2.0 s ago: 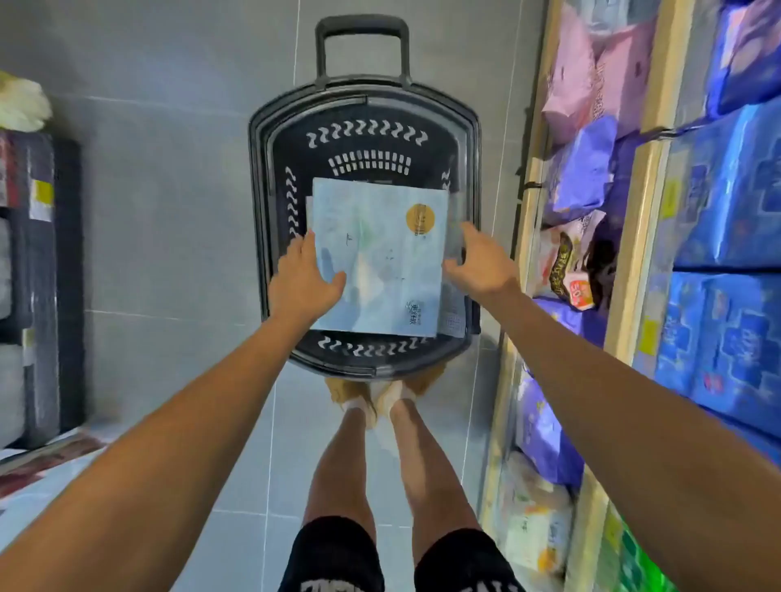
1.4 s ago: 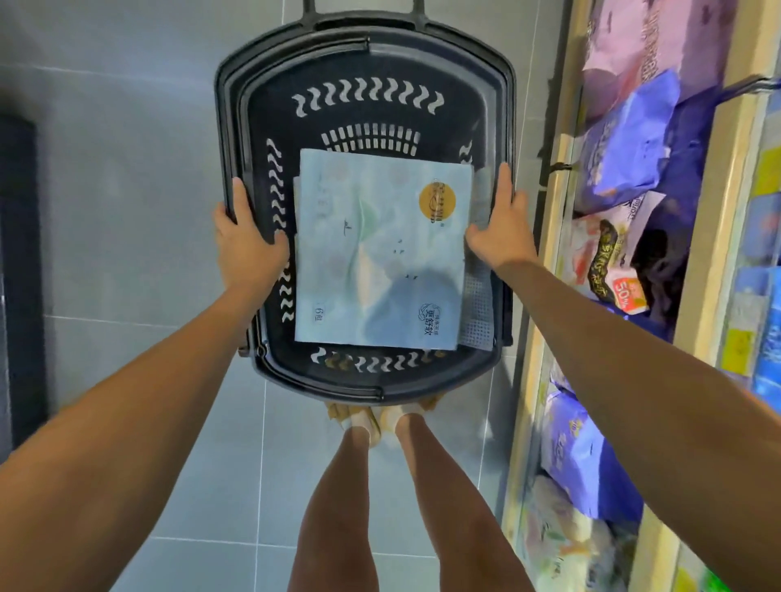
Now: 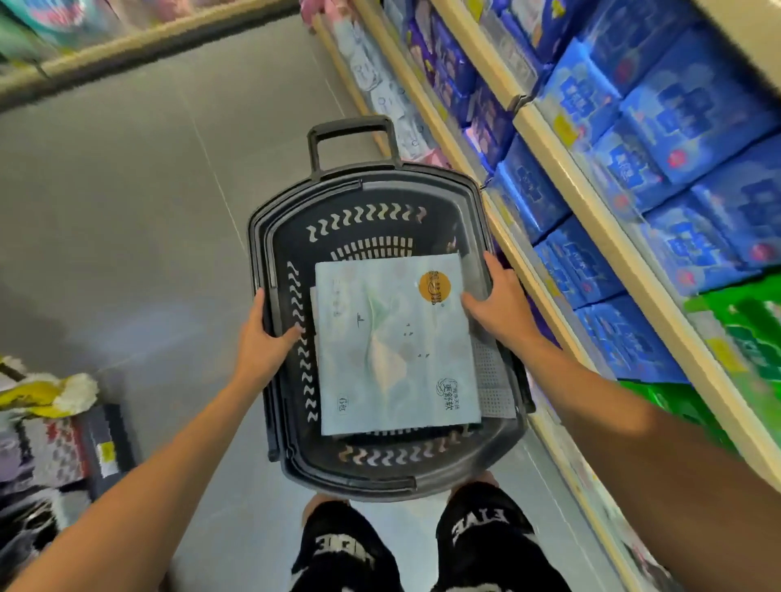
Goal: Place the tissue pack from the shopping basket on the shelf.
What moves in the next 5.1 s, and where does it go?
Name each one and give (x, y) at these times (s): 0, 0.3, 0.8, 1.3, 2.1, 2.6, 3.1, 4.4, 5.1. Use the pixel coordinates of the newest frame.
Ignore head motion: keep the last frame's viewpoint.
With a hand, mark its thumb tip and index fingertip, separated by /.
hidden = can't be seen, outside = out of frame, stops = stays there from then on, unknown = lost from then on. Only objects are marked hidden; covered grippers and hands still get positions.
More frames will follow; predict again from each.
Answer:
black shopping basket: (387, 330) (384, 362) (464, 555) outside outside hidden hidden hidden outside
left hand: (301, 324)/(262, 287) (304, 308)/(288, 256) (441, 426)/(463, 364) outside outside unknown
right hand: (456, 291)/(487, 250) (480, 355)/(524, 327) outside outside unknown

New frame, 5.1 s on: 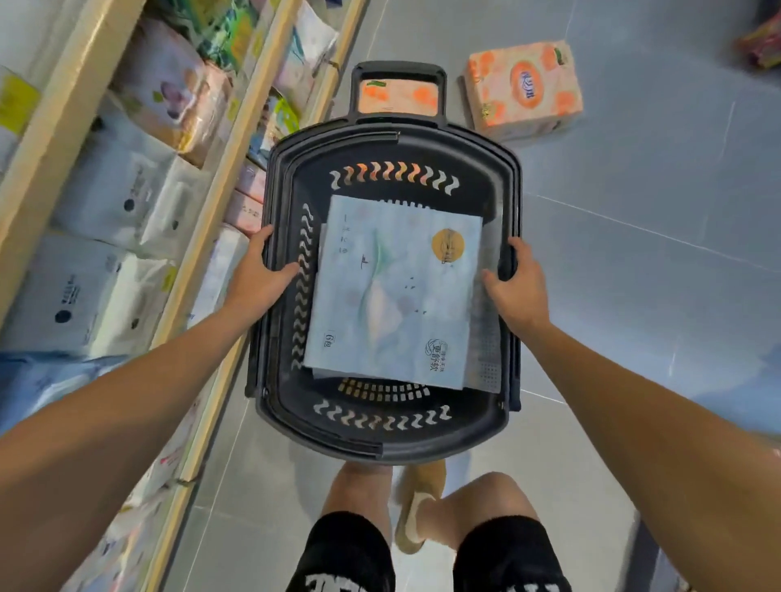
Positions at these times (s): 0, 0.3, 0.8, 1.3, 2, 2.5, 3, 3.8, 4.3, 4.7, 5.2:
black shopping basket: (389, 288) (368, 269) (337, 250) (331, 235) (341, 246) stops
light blue tissue pack: (394, 290) (394, 290) (394, 290) (394, 290) (330, 252) (331, 258) (338, 262) (250, 241) (93, 68) hidden hidden
left hand: (298, 259)/(271, 223) (295, 247)/(270, 213) (275, 223)/(253, 191) (272, 216)/(251, 181) (275, 290)/(261, 281) (318, 310)/(304, 315) (326, 301)/(317, 300) (274, 314)/(262, 315) (23, 58)/outside unknown
right hand: (484, 270)/(506, 239) (444, 259)/(466, 235) (410, 254)/(433, 233) (401, 260)/(427, 234) (379, 238)/(386, 222) (367, 224)/(370, 199) (361, 228)/(363, 215) (282, 185)/(254, 135) (93, 50)/outside unknown

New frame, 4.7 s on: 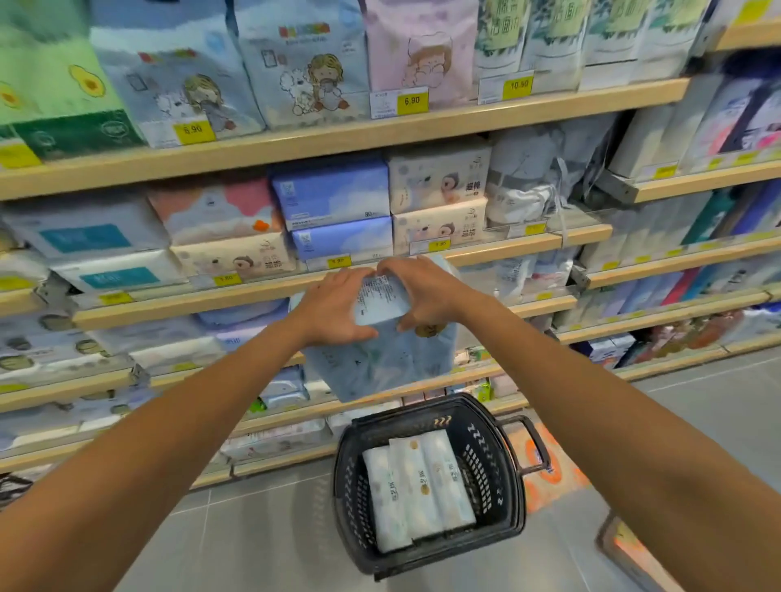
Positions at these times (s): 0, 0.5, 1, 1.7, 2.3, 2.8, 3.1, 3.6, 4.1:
light blue tissue pack: (381, 332) (294, 273) (149, 28) outside outside outside outside outside outside
left hand: (380, 332)/(375, 267) (257, 266)/(205, 205) outside outside outside outside outside outside outside
right hand: (395, 334)/(379, 274) (309, 227)/(304, 117) (271, 28)/outside outside outside outside outside outside outside

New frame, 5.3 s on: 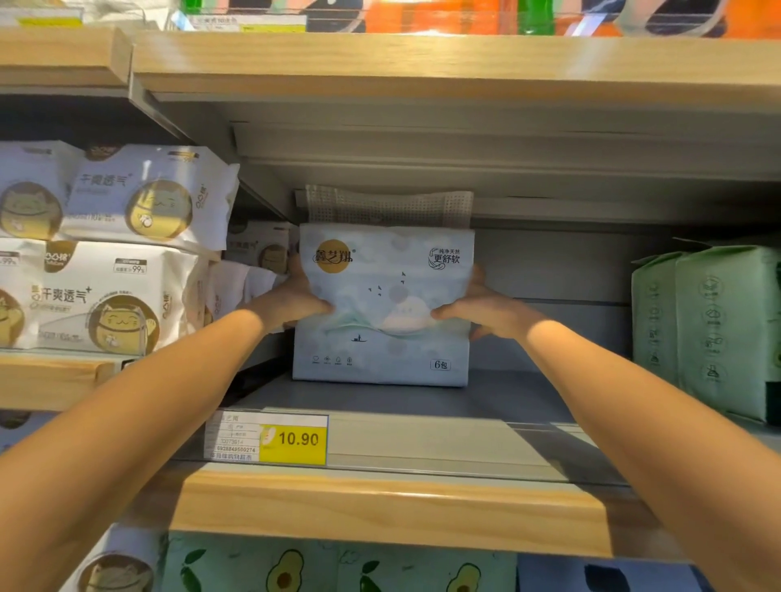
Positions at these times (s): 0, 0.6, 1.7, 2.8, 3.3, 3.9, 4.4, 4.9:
light blue tissue pack: (384, 305) (384, 304) (406, 325) stops
left hand: (335, 306)/(315, 259) (342, 301)/(315, 249) (409, 309)/(379, 273) unknown
right hand: (433, 313)/(455, 276) (434, 309)/(465, 272) (481, 310)/(486, 271) unknown

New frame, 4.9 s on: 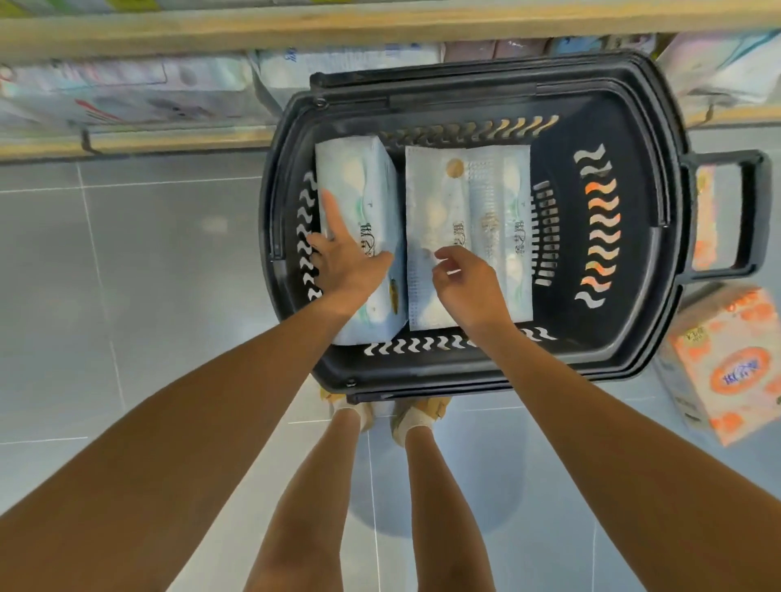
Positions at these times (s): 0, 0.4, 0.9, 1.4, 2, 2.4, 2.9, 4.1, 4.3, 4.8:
light blue tissue pack: (361, 240) (346, 228) (337, 180) hidden hidden hidden hidden hidden hidden hidden
left hand: (386, 253)/(322, 190) (367, 243)/(274, 162) (310, 218)/outside unknown
right hand: (443, 266)/(433, 250) (458, 260)/(448, 238) (515, 202)/(511, 145) unknown

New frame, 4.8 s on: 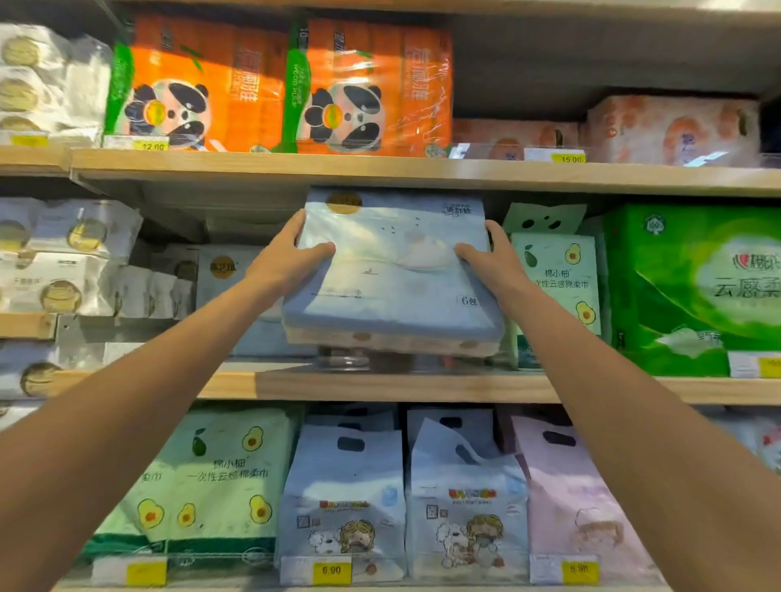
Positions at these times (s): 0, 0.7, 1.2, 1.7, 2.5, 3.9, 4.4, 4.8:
light blue tissue pack: (394, 271) (393, 280) (391, 283) (397, 285) (396, 296) (387, 300) stops
left hand: (335, 242)/(310, 212) (338, 269)/(310, 241) (347, 283)/(326, 244) (359, 284)/(339, 255) (363, 296)/(331, 260) (357, 289)/(335, 253) (355, 285)/(336, 247) (355, 284)/(335, 245)
right hand: (455, 244)/(478, 222) (445, 254)/(464, 229) (436, 274)/(448, 247) (438, 274)/(445, 253) (423, 294)/(445, 266) (419, 291)/(447, 256) (422, 286)/(448, 253) (422, 284)/(447, 251)

